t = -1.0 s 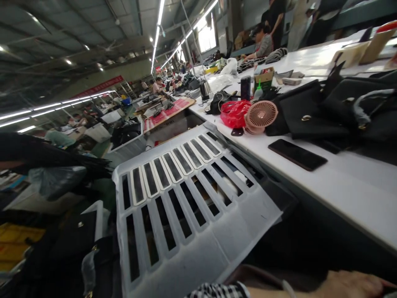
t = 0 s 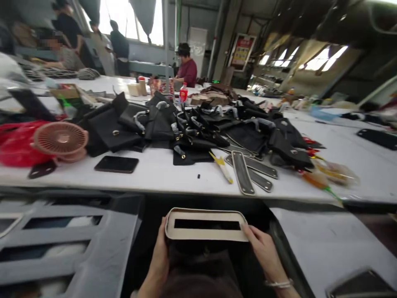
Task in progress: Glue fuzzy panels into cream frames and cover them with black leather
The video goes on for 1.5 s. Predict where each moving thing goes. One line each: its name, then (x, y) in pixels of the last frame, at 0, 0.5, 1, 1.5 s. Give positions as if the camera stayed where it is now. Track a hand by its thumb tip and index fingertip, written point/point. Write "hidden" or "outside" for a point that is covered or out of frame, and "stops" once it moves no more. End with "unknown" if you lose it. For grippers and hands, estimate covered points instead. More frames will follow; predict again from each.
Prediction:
right hand: (244, 224)/(243, 237) (246, 221)/(252, 240) stops

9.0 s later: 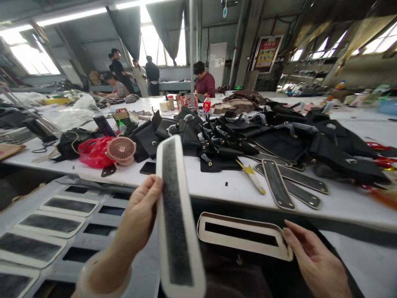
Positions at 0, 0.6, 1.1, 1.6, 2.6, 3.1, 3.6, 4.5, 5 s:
dark bag with cream base frame: (243, 237) (246, 236) (229, 238) (231, 242) (235, 252) (236, 252) (235, 252) (237, 253) (238, 254)
dark fuzzy panel with white border: hidden (260, 190) (249, 204) (248, 225) (242, 232) stops
right hand: (285, 232)/(285, 225) (262, 216)/(267, 175) (264, 225)/(263, 193) (277, 238)/(250, 213) (262, 236)/(241, 216) (271, 250)/(238, 229) (254, 245)/(235, 230) (244, 238)/(231, 226) (231, 233)/(220, 224)

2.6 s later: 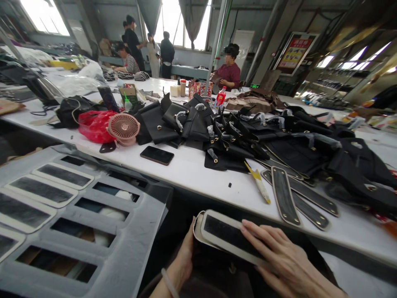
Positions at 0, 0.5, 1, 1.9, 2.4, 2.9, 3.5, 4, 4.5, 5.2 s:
dark bag with cream base frame: (228, 257) (229, 257) (228, 256) (230, 259) (231, 260) (231, 260) (230, 261) (227, 263) (232, 262) (241, 260)
right hand: (264, 250)/(246, 224) (272, 267)/(239, 237) (254, 258)/(235, 237) (244, 248)/(230, 231) (231, 239)/(219, 227) (225, 245)/(214, 224) (226, 245)/(213, 232) (223, 245)/(212, 234) (224, 242)/(211, 234) (233, 233)/(222, 225)

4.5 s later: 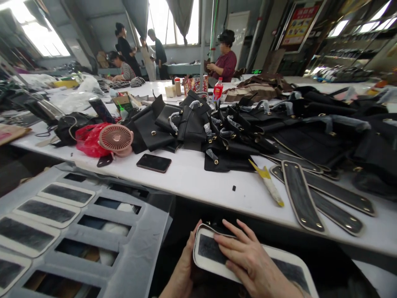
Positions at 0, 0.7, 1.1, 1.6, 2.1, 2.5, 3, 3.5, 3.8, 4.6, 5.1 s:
dark bag with cream base frame: (241, 287) (249, 288) (248, 287) (252, 288) (243, 269) (242, 260) (244, 255) (246, 257) (242, 256) (236, 257) (243, 259)
dark fuzzy panel with white border: (249, 262) (250, 264) (252, 264) (249, 264) (245, 259) (253, 256) (256, 256) (256, 255) (252, 256) (246, 255) (250, 256)
right hand: (229, 263)/(213, 253) (237, 254)/(223, 245) (243, 236)/(249, 248) (243, 230)/(250, 240) (268, 219)/(263, 236) (271, 237)/(264, 258) (273, 238)/(267, 248) (273, 243)/(268, 248) (276, 247)/(273, 254) (271, 253)/(268, 258) (304, 269)/(294, 274)

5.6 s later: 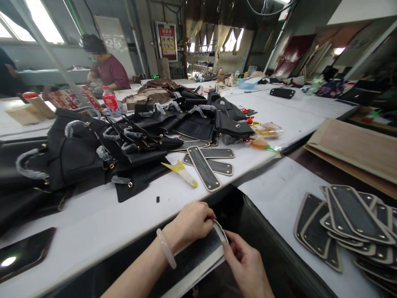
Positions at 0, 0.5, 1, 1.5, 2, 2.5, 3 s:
dark bag with cream base frame: (192, 277) (192, 283) (183, 292) (179, 283) (177, 281) stops
dark fuzzy panel with white border: (185, 265) (184, 269) (177, 269) (174, 272) stops
left hand: (209, 222)/(219, 223) (211, 225)/(222, 229) (174, 245)/(188, 236) (214, 261)/(214, 243) (210, 255)/(212, 239) (213, 254)/(217, 233) (209, 252)/(216, 233)

